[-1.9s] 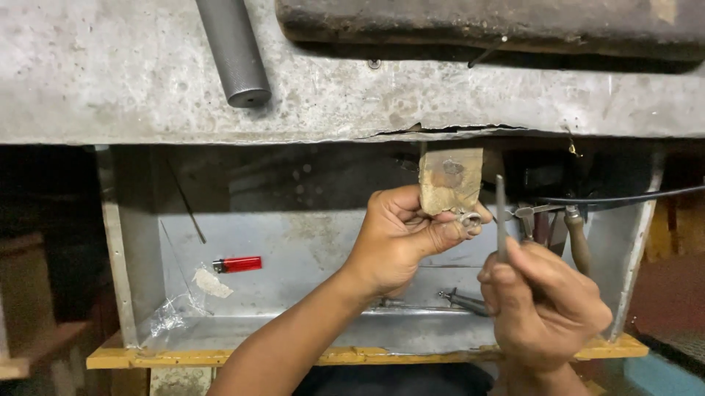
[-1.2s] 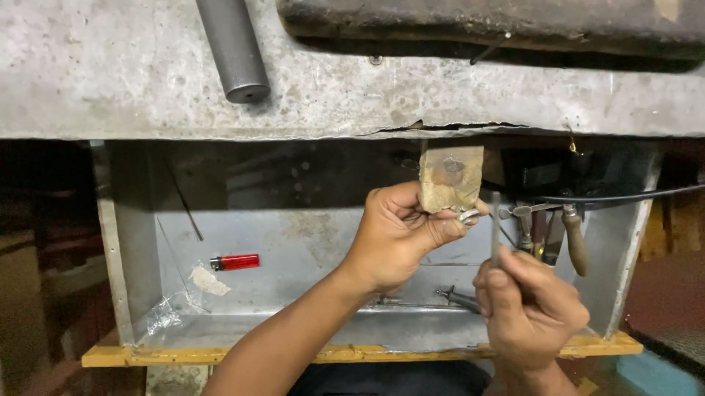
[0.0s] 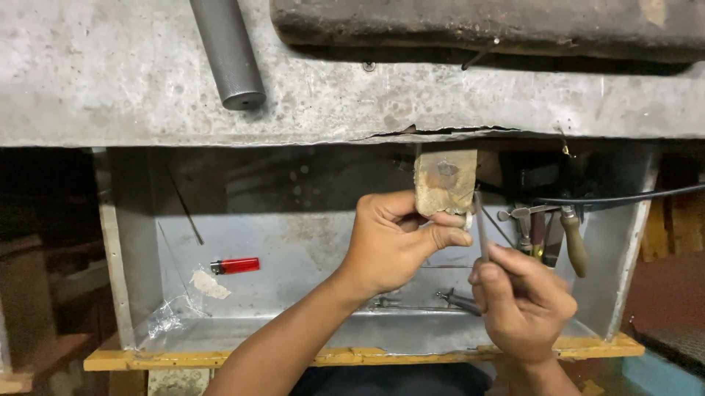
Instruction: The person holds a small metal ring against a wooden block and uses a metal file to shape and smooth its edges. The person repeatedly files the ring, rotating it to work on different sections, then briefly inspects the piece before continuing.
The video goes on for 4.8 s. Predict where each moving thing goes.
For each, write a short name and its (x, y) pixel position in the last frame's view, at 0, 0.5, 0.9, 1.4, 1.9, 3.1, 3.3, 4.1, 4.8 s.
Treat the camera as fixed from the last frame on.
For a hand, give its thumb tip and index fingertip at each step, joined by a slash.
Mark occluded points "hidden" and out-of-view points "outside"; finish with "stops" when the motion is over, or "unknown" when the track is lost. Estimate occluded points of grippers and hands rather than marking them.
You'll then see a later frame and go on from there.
slim metal file: (481, 229) (472, 254) (469, 248) (467, 247) (467, 240) (464, 234) (467, 238) (484, 206) (495, 224)
left hand: (468, 237)/(455, 223) (460, 233)/(449, 215) (460, 234)/(455, 222) (462, 227)/(467, 207) (461, 228)/(462, 213) (462, 227)/(466, 206) (461, 227)/(465, 206) (456, 236)/(450, 232) (467, 252)/(462, 233)
right hand: (487, 267)/(491, 245) (475, 280)/(477, 262) (473, 277)/(479, 260) (469, 275)/(476, 260) (466, 271)/(474, 253) (468, 271)/(476, 248) (466, 273)/(477, 255) (490, 230)/(493, 216) (465, 235)/(474, 230)

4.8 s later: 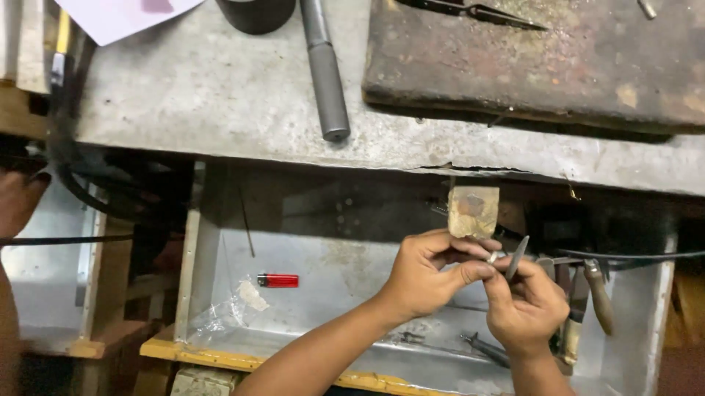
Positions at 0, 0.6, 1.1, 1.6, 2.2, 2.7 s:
slim metal file: (517, 259) (528, 259) (535, 263) stops

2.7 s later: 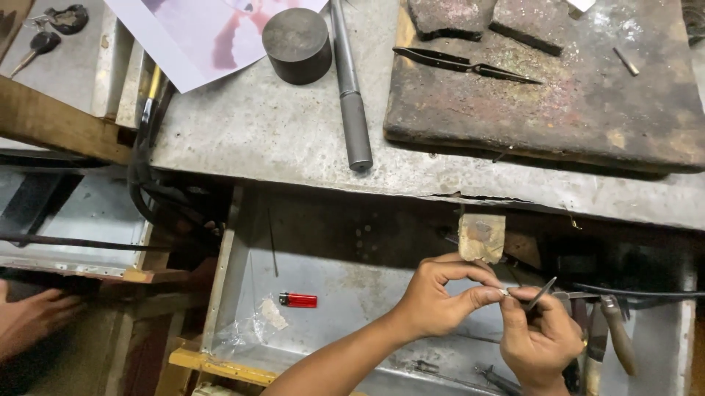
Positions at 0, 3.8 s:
slim metal file: (541, 294) (513, 297)
left hand: (501, 294)/(499, 288) outside
right hand: (511, 295)/(516, 293) (491, 298)/(491, 293)

